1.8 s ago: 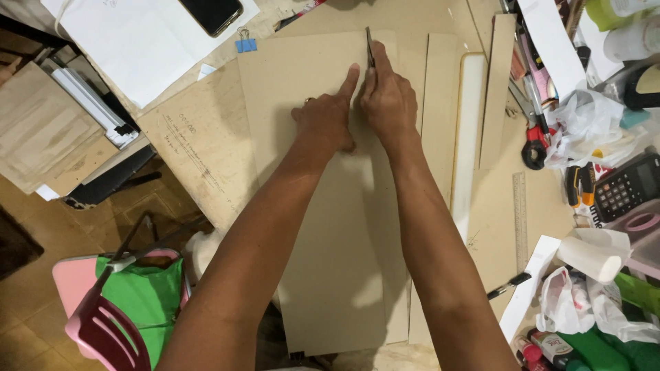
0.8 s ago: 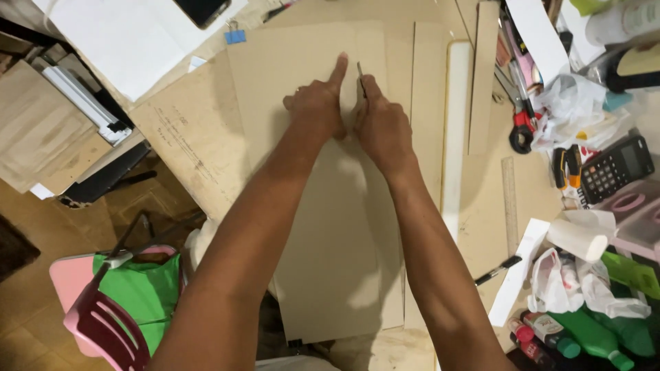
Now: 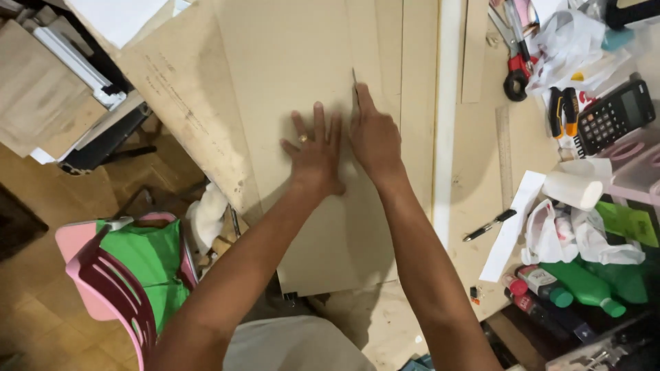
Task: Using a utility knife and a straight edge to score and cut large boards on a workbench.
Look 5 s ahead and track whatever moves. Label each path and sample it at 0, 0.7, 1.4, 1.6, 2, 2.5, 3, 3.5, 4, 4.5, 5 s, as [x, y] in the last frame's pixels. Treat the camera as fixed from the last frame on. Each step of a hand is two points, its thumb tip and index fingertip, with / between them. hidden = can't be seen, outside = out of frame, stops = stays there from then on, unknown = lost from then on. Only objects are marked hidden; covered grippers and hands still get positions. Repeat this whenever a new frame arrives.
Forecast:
utility knife: [357, 93] [369, 203] [379, 295] [380, 297] [382, 313] [402, 272] [396, 247] [421, 250] [432, 263] [444, 288] [443, 301]
large beige board: [301, 124] [311, 155] [316, 179] [316, 180] [320, 181] [311, 173] [304, 162] [305, 161] [301, 158] [307, 165] [307, 170]
thin beige board strip: hidden hidden [380, 185] [380, 185] [380, 185] [376, 180] [374, 165] [406, 158] [426, 145] [452, 172] [453, 167]
left hand: [338, 194]/[335, 119] [340, 244]/[339, 172] [350, 268]/[346, 196] [350, 267]/[345, 195] [351, 270]/[346, 195] [352, 272]/[347, 196] [352, 271]/[347, 195] [350, 271]/[346, 196] [350, 276]/[345, 199] stops
right hand: [358, 115]/[358, 86] [373, 226]/[373, 200] [381, 323]/[384, 296] [380, 325]/[383, 298] [378, 326]/[383, 302] [398, 274]/[399, 270] [394, 261]/[398, 250] [406, 258]/[418, 252] [423, 278]/[430, 275] [440, 306]/[442, 292] [440, 313]/[438, 305]

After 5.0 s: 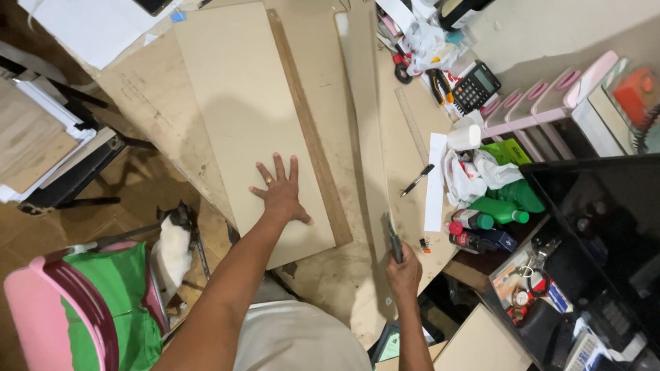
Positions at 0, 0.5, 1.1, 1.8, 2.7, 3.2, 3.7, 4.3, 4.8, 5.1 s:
utility knife: [394, 240] [372, 245] [408, 295] [397, 297] [371, 295] stops
large beige board: [258, 134] [253, 133] [256, 125] [256, 125] [256, 125] [256, 125] [256, 125] [256, 125] [243, 137] [252, 132]
thin beige board strip: [369, 118] [338, 146] [353, 115] [453, 108] [335, 134] [335, 129] [339, 134] stops
black binder clip: [260, 268] [260, 268] [260, 268] [260, 268] [260, 268] [260, 268] [260, 268] [260, 268] [255, 272] [287, 291]
left hand: [309, 225]/[292, 159] [314, 214]/[293, 158] [386, 191]/[365, 163] [402, 180]/[394, 139] [364, 168]/[334, 158] [360, 154]/[332, 142] [301, 168]/[291, 152] [241, 260]/[236, 255] [254, 257]/[252, 258] [257, 258]/[259, 255]
right hand: [394, 252]/[392, 247] [381, 264]/[377, 251] [400, 287]/[396, 288] [387, 290]/[381, 293] [392, 313]/[399, 304] unknown

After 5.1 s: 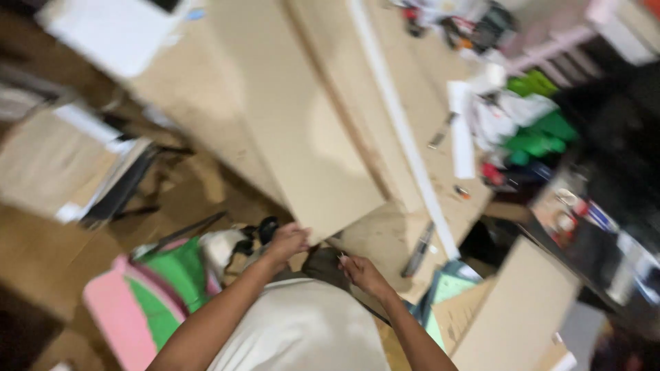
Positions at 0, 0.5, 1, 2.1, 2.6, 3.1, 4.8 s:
large beige board: [289, 113] [288, 110] [292, 108] [277, 83] [282, 73] [285, 92] hidden
long beige board: [516, 309] [516, 309] [516, 309] [516, 309] [516, 309] [516, 309] [463, 324]
black binder clip: [343, 257] [443, 214] [453, 184] stops
blue binder clip: [195, 14] [195, 14] [195, 14] [194, 10] [325, 171] [467, 174] [467, 174]
left hand: [310, 232]/[310, 230] [309, 231]/[305, 233] [304, 207]/[298, 211] outside/[192, 2] [330, 164]/[334, 157] [321, 126]/[343, 107] unknown
right hand: [344, 258]/[342, 270] [440, 216]/[438, 220] [379, 206]/[378, 205] [344, 210]/[356, 190] [332, 206]/[351, 196] [316, 242]/[321, 245] outside

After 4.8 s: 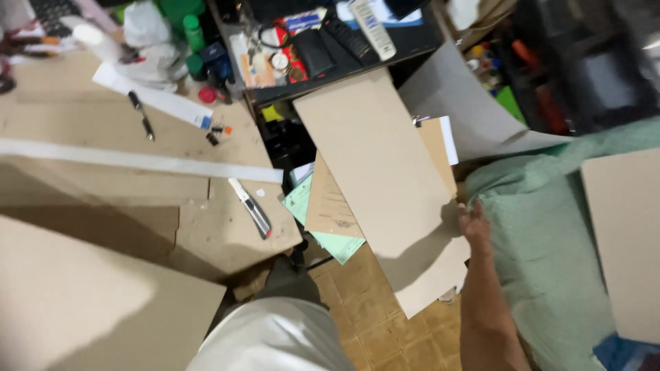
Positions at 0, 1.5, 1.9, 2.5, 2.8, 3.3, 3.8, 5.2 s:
large beige board: hidden hidden [70, 263] [25, 266] [26, 272] [31, 272] outside outside
long beige board: [379, 191] hidden hidden hidden [244, 186] [272, 195] [203, 219] outside

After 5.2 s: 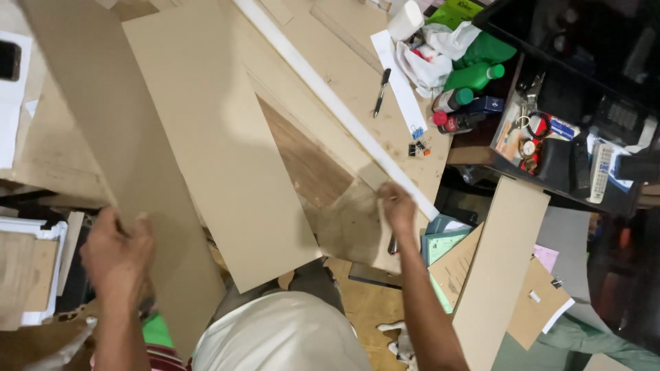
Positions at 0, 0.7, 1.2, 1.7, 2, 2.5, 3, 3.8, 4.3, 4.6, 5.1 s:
large beige board: [119, 155] [124, 162] [126, 162] [129, 167] [133, 164] [141, 168] [136, 168] [137, 176] [132, 176] [149, 157] [206, 136]
long beige board: [124, 160] [136, 159] [138, 159] [138, 165] [142, 162] [148, 167] [145, 166] [145, 174] [141, 174] [156, 156] [206, 136]
black pen: [382, 92] [347, 125] [301, 166] [296, 189] [288, 191] [296, 189] [292, 198] [287, 191] [339, 162] [369, 116] [386, 145]
left hand: [140, 218]/[133, 227] [146, 218]/[110, 180] [153, 230]/[117, 183] [155, 227]/[119, 182] [161, 224]/[125, 180] [167, 225]/[130, 181] [162, 220]/[128, 179] [168, 223]/[137, 186] [156, 225]/[131, 192] [197, 211]/[159, 178] [232, 215]/[217, 233]
right hand: [384, 193]/[382, 187] [334, 127]/[334, 127] [288, 158]/[287, 154] [292, 183]/[294, 180] [287, 184]/[288, 180] [293, 185]/[292, 181] [286, 190]/[285, 187] [269, 184]/[269, 177] [324, 148]/[323, 152] [351, 130]/[380, 123] [288, 210]/[292, 204]

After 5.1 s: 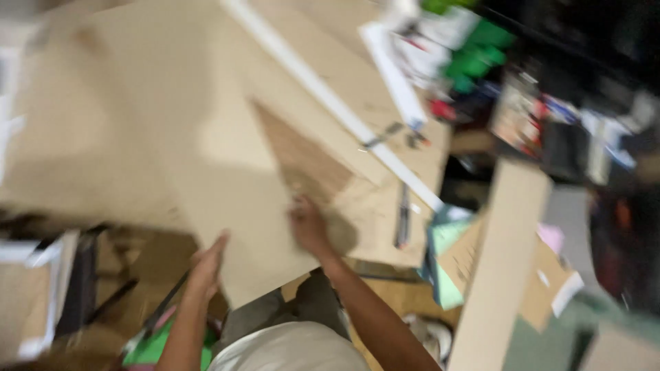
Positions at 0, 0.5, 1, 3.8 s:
large beige board: [201, 144] [281, 192] [470, 294] hidden
long beige board: [201, 144] [281, 192] [470, 294] hidden
narrow beige board: [500, 268] [500, 268] [500, 268] [338, 260]
left hand: [234, 225]/[219, 244] [262, 231]/[270, 217] [450, 278]/[440, 267] [143, 216]/[128, 179]
right hand: [291, 215]/[294, 209] [352, 222]/[353, 213] outside [451, 287]/[459, 282]

